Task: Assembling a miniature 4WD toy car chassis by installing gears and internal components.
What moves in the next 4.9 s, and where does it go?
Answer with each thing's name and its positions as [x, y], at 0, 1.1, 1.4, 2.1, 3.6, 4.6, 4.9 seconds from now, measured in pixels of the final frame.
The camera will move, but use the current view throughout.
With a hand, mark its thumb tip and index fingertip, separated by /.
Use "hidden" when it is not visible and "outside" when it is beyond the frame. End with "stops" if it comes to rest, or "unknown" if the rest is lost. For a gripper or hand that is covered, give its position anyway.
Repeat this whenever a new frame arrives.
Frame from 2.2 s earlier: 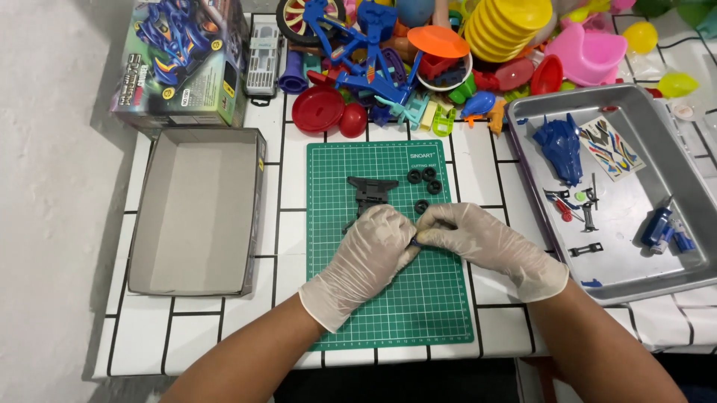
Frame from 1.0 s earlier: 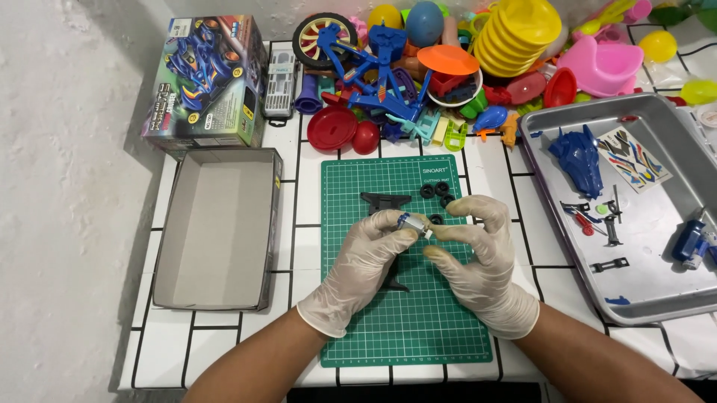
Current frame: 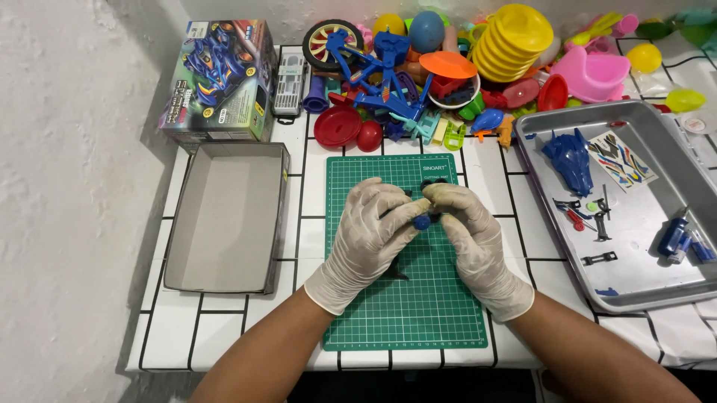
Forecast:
small silver motor with blue end cap: [423, 221] [421, 184] [394, 195] [386, 240] stops
left hand: [423, 222]/[426, 201] [382, 191]/[386, 179] [373, 224]/[378, 208] [369, 276]/[372, 224] [378, 264]/[379, 236] stops
right hand: [440, 213]/[432, 200] [418, 197]/[420, 175] [394, 208]/[398, 183] [392, 249]/[381, 232] [396, 253]/[383, 241] [394, 251]/[379, 239] [390, 250]/[379, 237]

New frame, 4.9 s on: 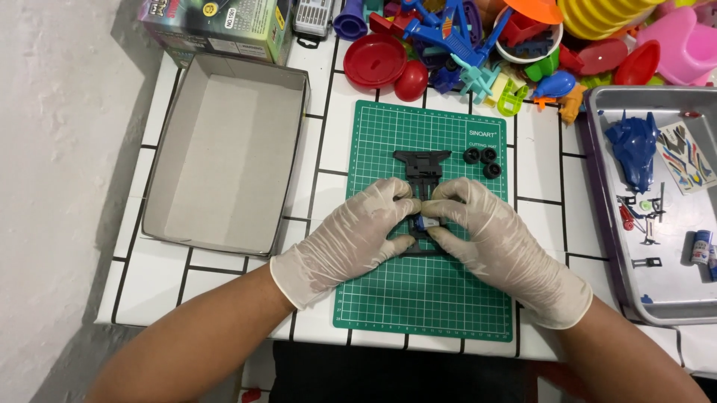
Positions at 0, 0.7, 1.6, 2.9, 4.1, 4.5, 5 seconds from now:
right hand: [430, 227]/[419, 211] [429, 226]/[419, 213] [431, 227]/[420, 214] [430, 227]/[420, 215] [428, 227]/[420, 217] [429, 228]/[417, 218] [467, 211]/[467, 206]

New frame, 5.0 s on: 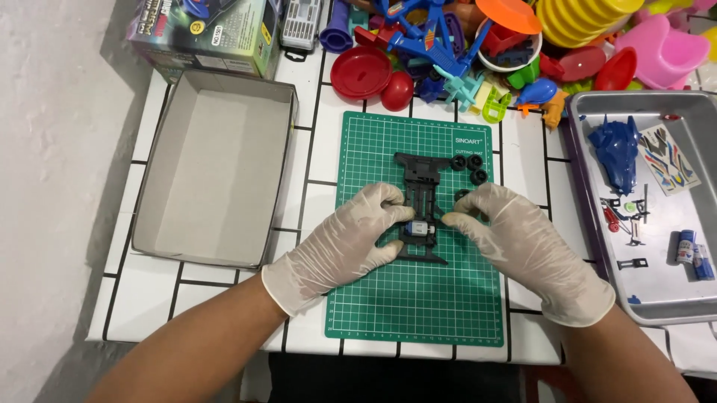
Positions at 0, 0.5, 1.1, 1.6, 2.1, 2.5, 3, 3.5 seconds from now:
small silver motor with blue end cap: [417, 228] [435, 205] [422, 205] [412, 208] [418, 213] [418, 214] [440, 200] [466, 187]
black toy car chassis: [420, 207] [443, 173] [434, 179] [427, 180] [436, 186] [437, 188] [452, 171] [476, 155]
left hand: [400, 243]/[408, 216] [413, 214]/[434, 191] [426, 212]/[420, 181] [416, 209]/[416, 193] [419, 215]/[421, 193] [420, 218]/[424, 195] [440, 205]/[441, 184] [473, 191]/[475, 170]
right hand: [453, 218]/[454, 213] [430, 220]/[456, 193] [418, 215]/[432, 188] [431, 202]/[422, 181] [422, 206]/[417, 190] [429, 206]/[423, 188] [446, 193]/[445, 168] [470, 178]/[469, 158]

